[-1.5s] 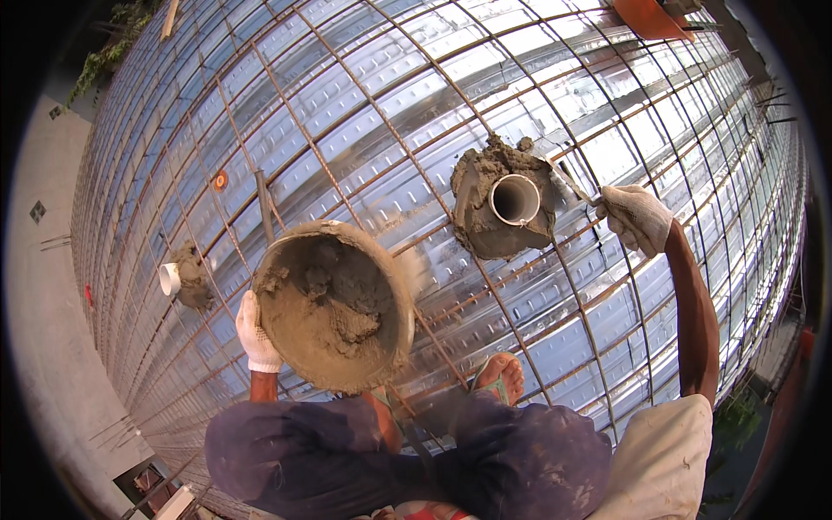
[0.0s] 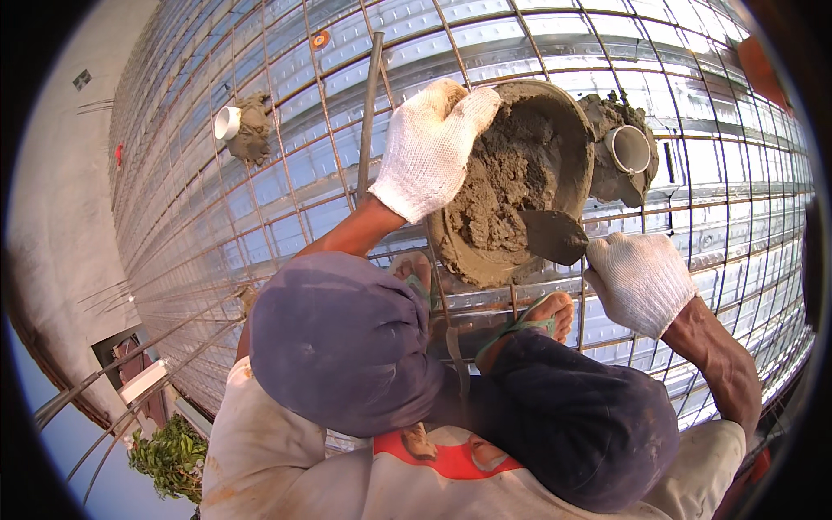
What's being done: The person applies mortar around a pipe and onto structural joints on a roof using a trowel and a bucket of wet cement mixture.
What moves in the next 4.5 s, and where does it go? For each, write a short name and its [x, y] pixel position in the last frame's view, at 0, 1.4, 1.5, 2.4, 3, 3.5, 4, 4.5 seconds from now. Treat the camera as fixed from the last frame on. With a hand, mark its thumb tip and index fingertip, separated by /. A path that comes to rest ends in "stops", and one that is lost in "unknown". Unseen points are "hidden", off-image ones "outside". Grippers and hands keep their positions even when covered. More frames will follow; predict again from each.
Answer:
mortar-coated round bucket: [510, 182] [464, 168] [464, 165] [468, 165] [448, 176] [430, 169] [420, 165] [423, 164]
pointed steel trowel with wooden handle: [564, 239] [683, 110] [671, 112] [699, 169] [607, 125] [609, 206] [655, 251] [578, 199]
left hand: [491, 101]/[481, 112] [369, 108]/[380, 117] [377, 103]/[386, 113] [382, 98]/[392, 110] [354, 132]/[372, 131] [338, 132]/[361, 125] [334, 128]/[358, 120] [334, 126]/[357, 118]
right hand: [598, 273]/[610, 264] [701, 153]/[699, 149] [690, 133]/[686, 148] [719, 184]/[718, 211] [637, 126]/[649, 128] [607, 238]/[617, 239] [655, 278]/[633, 286] [562, 208]/[546, 213]

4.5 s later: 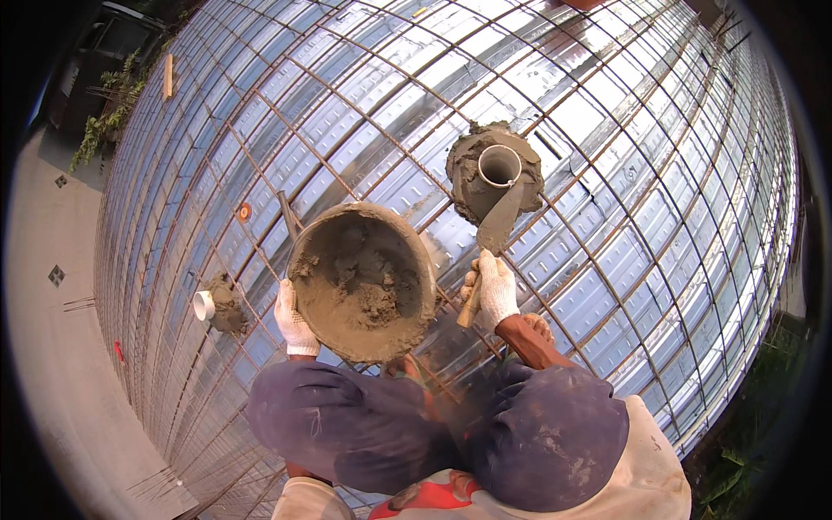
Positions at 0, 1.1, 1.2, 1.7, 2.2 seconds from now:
mortar-coated round bucket: [361, 282] [375, 287] [373, 290] [379, 286] [383, 285]
pointed steel trowel with wooden handle: [494, 234] [552, 123] [524, 114] [525, 111] [497, 119]
left hand: [282, 284]/[297, 270] [289, 293]/[304, 287] [288, 294]/[305, 290] [291, 295]/[306, 288] [295, 292]/[306, 283]
right hand: [484, 250]/[476, 263] [560, 113]/[589, 119] [542, 103]/[573, 105] [534, 85]/[544, 81] [492, 86]/[513, 83]

